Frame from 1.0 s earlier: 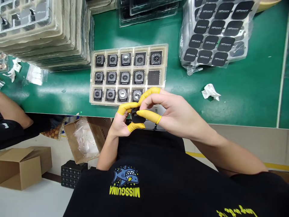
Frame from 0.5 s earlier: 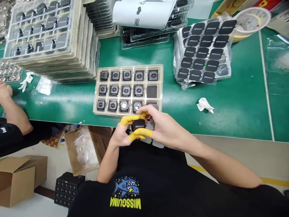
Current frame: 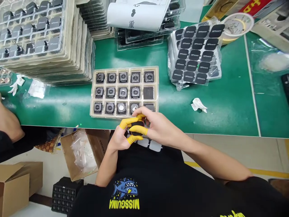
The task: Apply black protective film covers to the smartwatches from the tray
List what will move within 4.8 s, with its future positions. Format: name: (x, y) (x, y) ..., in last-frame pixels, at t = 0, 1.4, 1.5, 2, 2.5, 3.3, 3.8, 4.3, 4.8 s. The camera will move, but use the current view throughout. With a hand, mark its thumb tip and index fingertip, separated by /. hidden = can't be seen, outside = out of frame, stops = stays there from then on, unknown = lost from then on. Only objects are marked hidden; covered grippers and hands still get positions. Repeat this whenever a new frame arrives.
black smartwatch body: (137, 127) (147, 93) stops
black smartwatch body: (149, 77) (145, 78) (145, 77) (143, 122) (134, 126) (137, 134) (131, 130) (135, 129) (141, 126)
clear backing sheet of film covers: (150, 142) (144, 139) (144, 139) (148, 139) (144, 142) (142, 147) (144, 140) (146, 139) (153, 138)
black protective film cover: (137, 125) (147, 93) stops
left hand: (140, 140)/(135, 120) (134, 137)/(129, 113) (135, 134)/(130, 112) (149, 132)/(142, 120) (139, 129)/(141, 129) (147, 146)/(138, 122) (133, 136)/(125, 121) (135, 132)/(125, 119) (139, 132)/(131, 116)
right hand: (131, 125)/(133, 120) (143, 79)/(146, 77) (143, 79)/(148, 76) (134, 129)/(137, 118) (146, 123)/(136, 119) (141, 126)/(138, 130) (224, 81)/(226, 86) outside (226, 80)/(226, 76)

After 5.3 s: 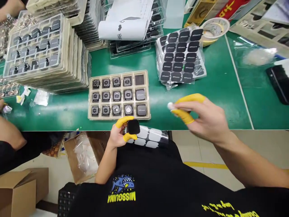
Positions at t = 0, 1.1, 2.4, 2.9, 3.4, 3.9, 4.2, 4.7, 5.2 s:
black smartwatch body: (133, 127) (130, 125) (125, 124) (123, 126) (125, 125) (124, 128) (124, 125) stops
clear backing sheet of film covers: (149, 137) (142, 139) (138, 135) (138, 135) (137, 137) (136, 141) (137, 135) (137, 136) (135, 137)
crumpled white wipe: (172, 107) (129, 120) (135, 111) (135, 109) (127, 114) (122, 126) (130, 118) (127, 112) (124, 117)
left hand: (137, 139)/(132, 119) (130, 136)/(129, 118) (127, 137)/(123, 117) (126, 137)/(123, 118) (126, 137)/(123, 118) (127, 138)/(126, 118) (126, 137)/(124, 118) stops
right hand: (172, 109)/(169, 107) (138, 119)/(131, 120) (137, 114)/(133, 116) (137, 111)/(134, 113) (134, 115)/(129, 118) (128, 126)/(123, 127) (135, 119)/(129, 119) (132, 116)/(128, 117) (131, 117)/(126, 119)

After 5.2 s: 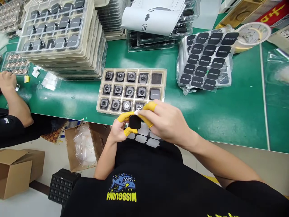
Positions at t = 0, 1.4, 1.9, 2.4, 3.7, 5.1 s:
black smartwatch body: (135, 122) (131, 122) (132, 121) (129, 126) (144, 133) (140, 129)
clear backing sheet of film covers: (145, 136) (142, 138) (142, 138) (149, 129) (160, 131) (162, 136)
crumpled white wipe: (137, 113) (128, 122) (129, 120) (197, 106) (201, 110) (201, 110)
left hand: (135, 134)/(134, 114) (136, 133)/(135, 114) (136, 133)/(133, 113) (130, 139)/(127, 117) (143, 149)/(143, 122) (138, 142)/(139, 120)
right hand: (146, 114)/(139, 116) (137, 122)/(131, 123) (139, 120)/(132, 120) (197, 106)/(199, 108) (163, 126)/(159, 127) (160, 118)/(158, 123)

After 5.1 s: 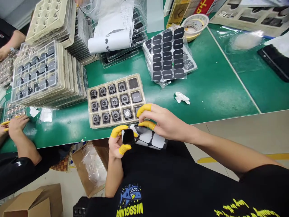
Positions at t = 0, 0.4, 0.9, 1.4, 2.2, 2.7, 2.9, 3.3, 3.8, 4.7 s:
black protective film cover: (141, 129) (150, 124) (126, 133) stops
left hand: (130, 150)/(126, 129) (132, 144)/(128, 124) (136, 147)/(130, 124) (135, 149)/(129, 124) (134, 149)/(129, 124) stops
right hand: (143, 121)/(142, 126) (155, 121)/(160, 122) (133, 129)/(138, 131) (132, 129)/(136, 132) stops

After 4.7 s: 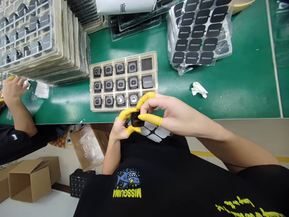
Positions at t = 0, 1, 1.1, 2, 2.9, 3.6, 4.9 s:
black smartwatch body: (137, 119) (137, 119) (137, 119) (138, 119) (145, 63) stops
clear backing sheet of film covers: (154, 131) (153, 132) (153, 131) (151, 133) (132, 127) (134, 118) (130, 123)
black protective film cover: (137, 119) (137, 120) (137, 119) (138, 119) (145, 63) stops
left hand: (137, 134)/(134, 110) (136, 134)/(134, 110) (136, 135)/(133, 110) (138, 130)/(136, 111) (120, 127)/(110, 113) (118, 135)/(105, 124) (119, 124)/(112, 115)
right hand: (139, 116)/(145, 120) (138, 116)/(144, 120) (138, 116)/(143, 120) (136, 113)/(135, 109) (140, 60)/(141, 54) (143, 117)/(142, 115) (139, 119)/(139, 104)

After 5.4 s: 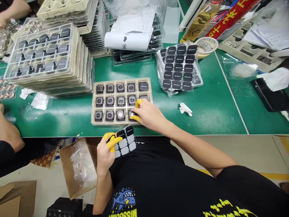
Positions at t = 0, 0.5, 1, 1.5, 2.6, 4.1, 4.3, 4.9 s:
black smartwatch body: (133, 115) (148, 113) (132, 129) (136, 136) (132, 136) (137, 135) (133, 134) (135, 133)
clear backing sheet of film covers: (124, 142) (122, 138) (141, 149) (146, 150) (145, 142) (149, 137) (147, 134) (146, 133)
crumpled white wipe: (185, 109) (185, 109) (185, 109) (185, 109) (185, 109) (139, 129) (152, 121) (139, 138)
left hand: (113, 140)/(121, 138) (112, 137)/(119, 133) (129, 136)/(131, 128) (142, 148)/(137, 128) (137, 143)/(129, 128) (146, 148)/(137, 127) (143, 147)/(132, 125) (144, 147)/(135, 125)
right hand: (132, 116)/(134, 114) (139, 117)/(137, 115) (132, 133)/(131, 126) (139, 135)/(141, 134) (268, 44)/(274, 42) (147, 134)/(137, 134) (156, 127)/(145, 128) (145, 138)/(137, 139)

